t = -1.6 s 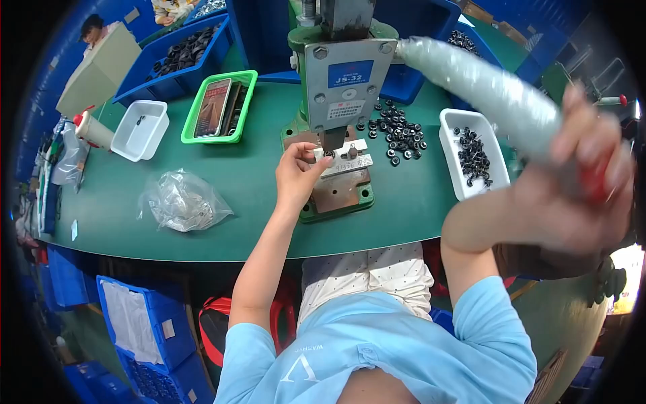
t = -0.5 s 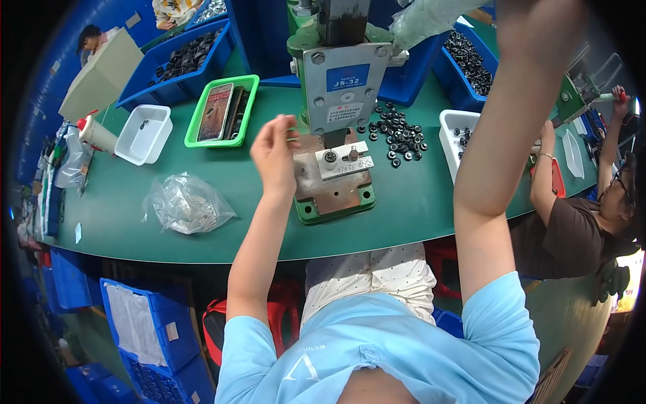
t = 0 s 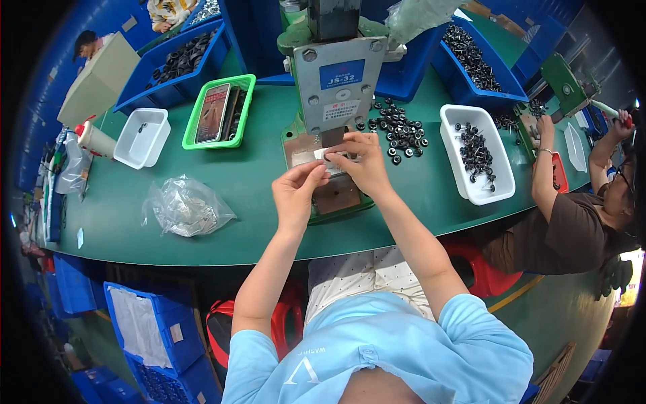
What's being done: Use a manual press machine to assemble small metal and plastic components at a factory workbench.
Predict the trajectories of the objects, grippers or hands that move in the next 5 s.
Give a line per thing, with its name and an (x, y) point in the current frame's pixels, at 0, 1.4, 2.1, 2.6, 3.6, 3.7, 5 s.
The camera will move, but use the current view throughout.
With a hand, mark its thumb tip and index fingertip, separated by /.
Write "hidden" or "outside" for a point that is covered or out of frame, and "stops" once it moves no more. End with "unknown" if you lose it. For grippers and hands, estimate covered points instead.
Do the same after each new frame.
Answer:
plastic-wrapped press lever: (422, 12) (422, 12) (422, 12) (479, 19) (427, 13) (420, 18) (420, 18)
small round black component: hidden (396, 149) (328, 155) (329, 156) (329, 156) (329, 156) hidden
left hand: (319, 167)/(321, 161) (330, 149)/(304, 153) (334, 158)/(329, 151) (330, 161)/(325, 153) (293, 154)/(294, 157) (299, 158)/(300, 159) (309, 162)/(297, 156)
right hand: (335, 160)/(335, 152) (387, 152)/(390, 141) (410, 88)/(411, 78) unknown

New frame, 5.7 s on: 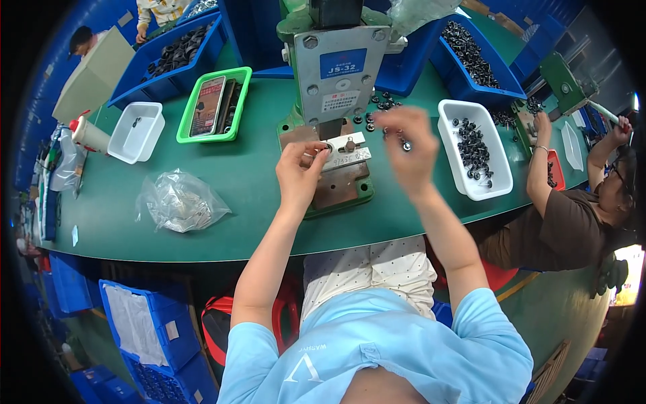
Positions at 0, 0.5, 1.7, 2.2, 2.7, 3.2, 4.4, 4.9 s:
plastic-wrapped press lever: (422, 10) hidden (493, 9) (424, 8) stops
small round black component: (327, 148) (326, 149) (326, 149) (326, 149) (471, 132) hidden hidden hidden
small round black component: hidden hidden hidden hidden hidden (388, 134) (326, 149) (327, 149)
left hand: (323, 153)/(319, 144) (327, 152)/(313, 141) (318, 117)/(322, 115) (282, 147)/(271, 131) (327, 144)/(302, 124) (327, 142)/(297, 123) (307, 159)/(306, 155) (324, 151)/(317, 141)

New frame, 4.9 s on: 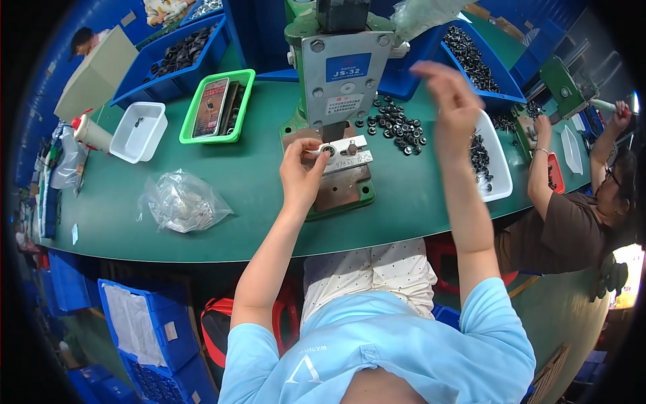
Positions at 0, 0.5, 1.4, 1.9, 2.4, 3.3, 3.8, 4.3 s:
plastic-wrapped press lever: (429, 12) (484, 19) (474, 12) (429, 10) (429, 10) (429, 10) (452, 41) (481, 93)
left hand: (326, 154)/(320, 144) (327, 160)/(321, 149) (284, 116)/(292, 117) (314, 163)/(313, 156) (330, 145)/(315, 140) (328, 155)/(322, 148) (333, 155)/(330, 147) (328, 156)/(313, 143)

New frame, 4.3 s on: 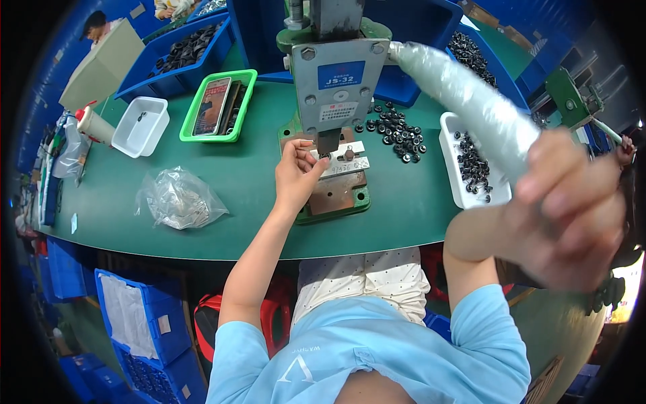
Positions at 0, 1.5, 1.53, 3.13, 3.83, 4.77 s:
plastic-wrapped press lever: (476, 106) (436, 13) (436, 13) (464, 13) (452, 141) (433, 14)
small round black component: (324, 156) (386, 138) (386, 138) hidden hidden hidden
left hand: (325, 161)/(311, 146) (324, 155)/(321, 151) (325, 153)/(321, 150) (325, 159)/(314, 150) (309, 146)/(312, 138) (317, 168)/(317, 166)
right hand: (611, 247)/(565, 241) (392, 138)/(390, 134) (411, 134)/(408, 131) unknown

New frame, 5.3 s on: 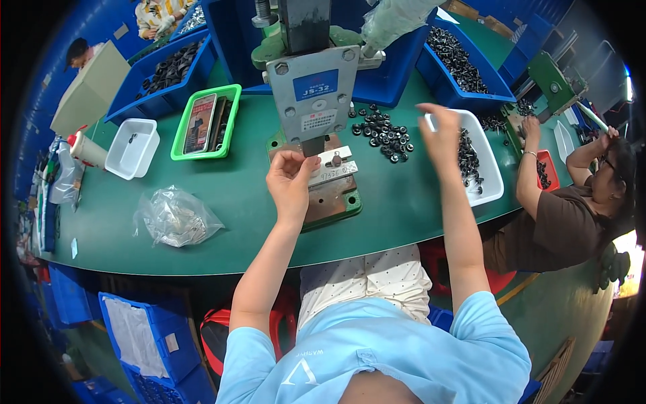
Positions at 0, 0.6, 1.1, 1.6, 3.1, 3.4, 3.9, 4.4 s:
plastic-wrapped press lever: (398, 18) (398, 18) (398, 18) (427, 11) hidden (401, 18) stops
small round black component: hidden (343, 149) (314, 163) (314, 163) (314, 163) (314, 163) (348, 151) (454, 144)
left hand: (312, 157)/(304, 159) (287, 172)/(276, 171) (316, 169)/(310, 160) (317, 168)/(300, 151) (302, 140)/(307, 140) (292, 138)/(291, 131) (314, 172)/(293, 153) (314, 158)/(288, 142)
right hand: (421, 121)/(423, 109) (346, 157)/(350, 145) (353, 148)/(355, 131) unknown

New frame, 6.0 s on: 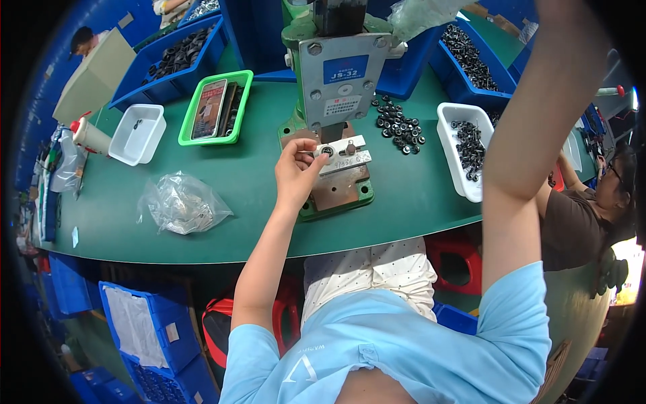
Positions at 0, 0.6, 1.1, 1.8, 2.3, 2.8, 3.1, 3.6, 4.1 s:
plastic-wrapped press lever: (429, 12) (454, 132) (482, 12) (435, 1) stops
small round black component: (327, 151) (327, 152) (327, 152) (327, 152) (365, 138) hidden hidden hidden hidden
left hand: (325, 158)/(316, 147) (313, 153)/(316, 141) (309, 130)/(317, 133) (272, 129)/(278, 131) (326, 153)/(327, 149) (328, 143)/(309, 134) (323, 152)/(303, 136) (282, 171)/(276, 162) (286, 173)/(280, 165)

